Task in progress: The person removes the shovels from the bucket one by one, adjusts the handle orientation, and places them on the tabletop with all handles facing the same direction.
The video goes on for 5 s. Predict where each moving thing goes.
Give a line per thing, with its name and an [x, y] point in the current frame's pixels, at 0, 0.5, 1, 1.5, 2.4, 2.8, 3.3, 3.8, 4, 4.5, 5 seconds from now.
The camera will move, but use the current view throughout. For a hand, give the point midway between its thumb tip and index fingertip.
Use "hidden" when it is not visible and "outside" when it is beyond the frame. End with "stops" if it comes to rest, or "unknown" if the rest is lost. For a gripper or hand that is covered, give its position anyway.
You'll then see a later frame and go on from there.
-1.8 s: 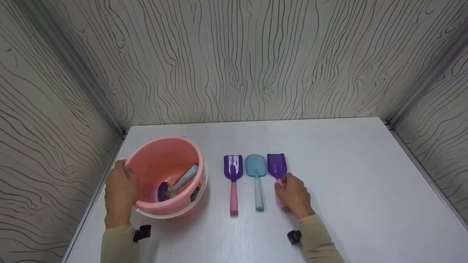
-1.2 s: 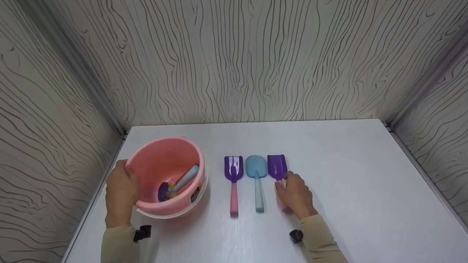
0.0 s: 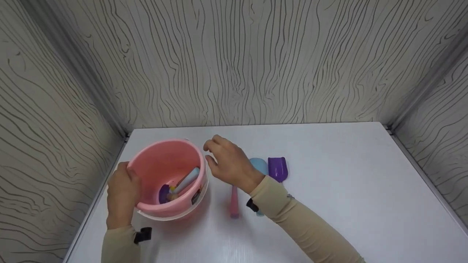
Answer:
light blue pointed shovel: [183, 184] [183, 184] [183, 184] [187, 177] [194, 167] [191, 162] [175, 184] [177, 175] [173, 170] [185, 156] [200, 156]
right hand: [210, 161] [185, 177] [177, 193] [178, 193] [180, 194] [179, 190] [181, 179] [183, 172] [182, 178] [194, 166] [210, 167]

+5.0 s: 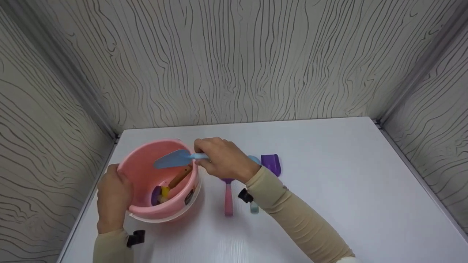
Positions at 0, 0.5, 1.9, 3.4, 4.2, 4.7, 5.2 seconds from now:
light blue pointed shovel: [191, 156] [212, 147] [270, 154] [296, 175] stops
right hand: [202, 167] [222, 159] [275, 162] [302, 185] [301, 185] [300, 186] [279, 163]

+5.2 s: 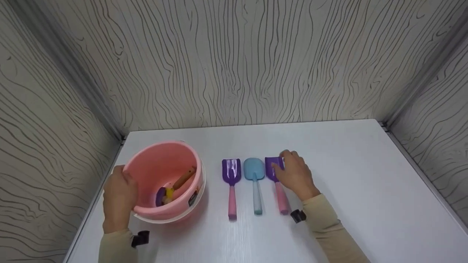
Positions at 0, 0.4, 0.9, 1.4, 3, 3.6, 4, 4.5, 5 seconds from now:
yellow shovel with wooden handle: [173, 189] [173, 189] [173, 189] [173, 189] hidden [169, 183] [166, 177] [162, 170] [165, 169]
right hand: [283, 166] [254, 146] [214, 149] [185, 172] unknown

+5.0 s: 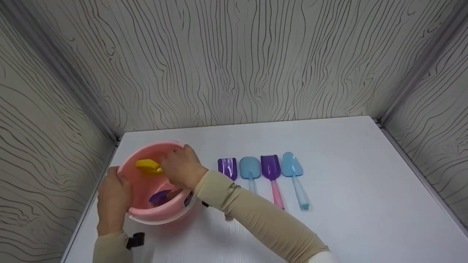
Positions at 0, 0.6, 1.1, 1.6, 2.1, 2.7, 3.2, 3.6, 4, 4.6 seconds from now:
yellow shovel with wooden handle: [159, 169] [170, 157] [183, 148] [201, 146] [226, 145] [260, 146] [272, 151] [286, 159] [300, 164] [311, 170]
right hand: [174, 181] [184, 166] [193, 158] [209, 155] [232, 154] [267, 155] [281, 161] [295, 167] [307, 173] [318, 179]

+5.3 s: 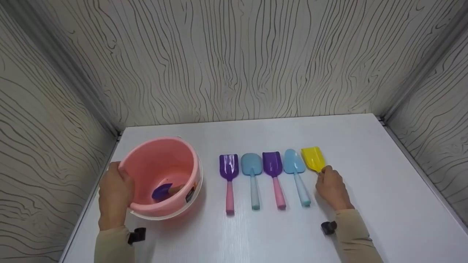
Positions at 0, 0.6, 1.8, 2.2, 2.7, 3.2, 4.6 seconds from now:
dark blue pointed shovel: [167, 191] [167, 191] [167, 191] [167, 191] [167, 191] [167, 191] [161, 180]
right hand: [326, 181] [326, 181] [295, 157] [240, 150] [186, 165] [170, 188] [175, 184]

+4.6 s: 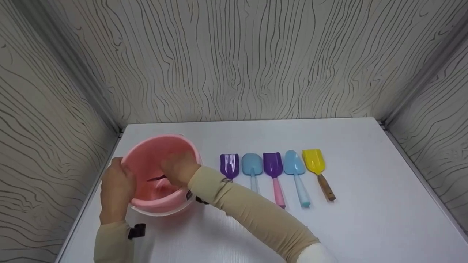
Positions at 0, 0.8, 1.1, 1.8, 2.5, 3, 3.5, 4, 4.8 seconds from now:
dark blue pointed shovel: [162, 177] [170, 158] [179, 152] [222, 141] [265, 140] [301, 143] [328, 152] [339, 162] [343, 171]
right hand: [176, 181] [182, 167] [190, 161] [232, 149] [273, 148] [311, 152] [337, 162] [347, 173] [352, 181]

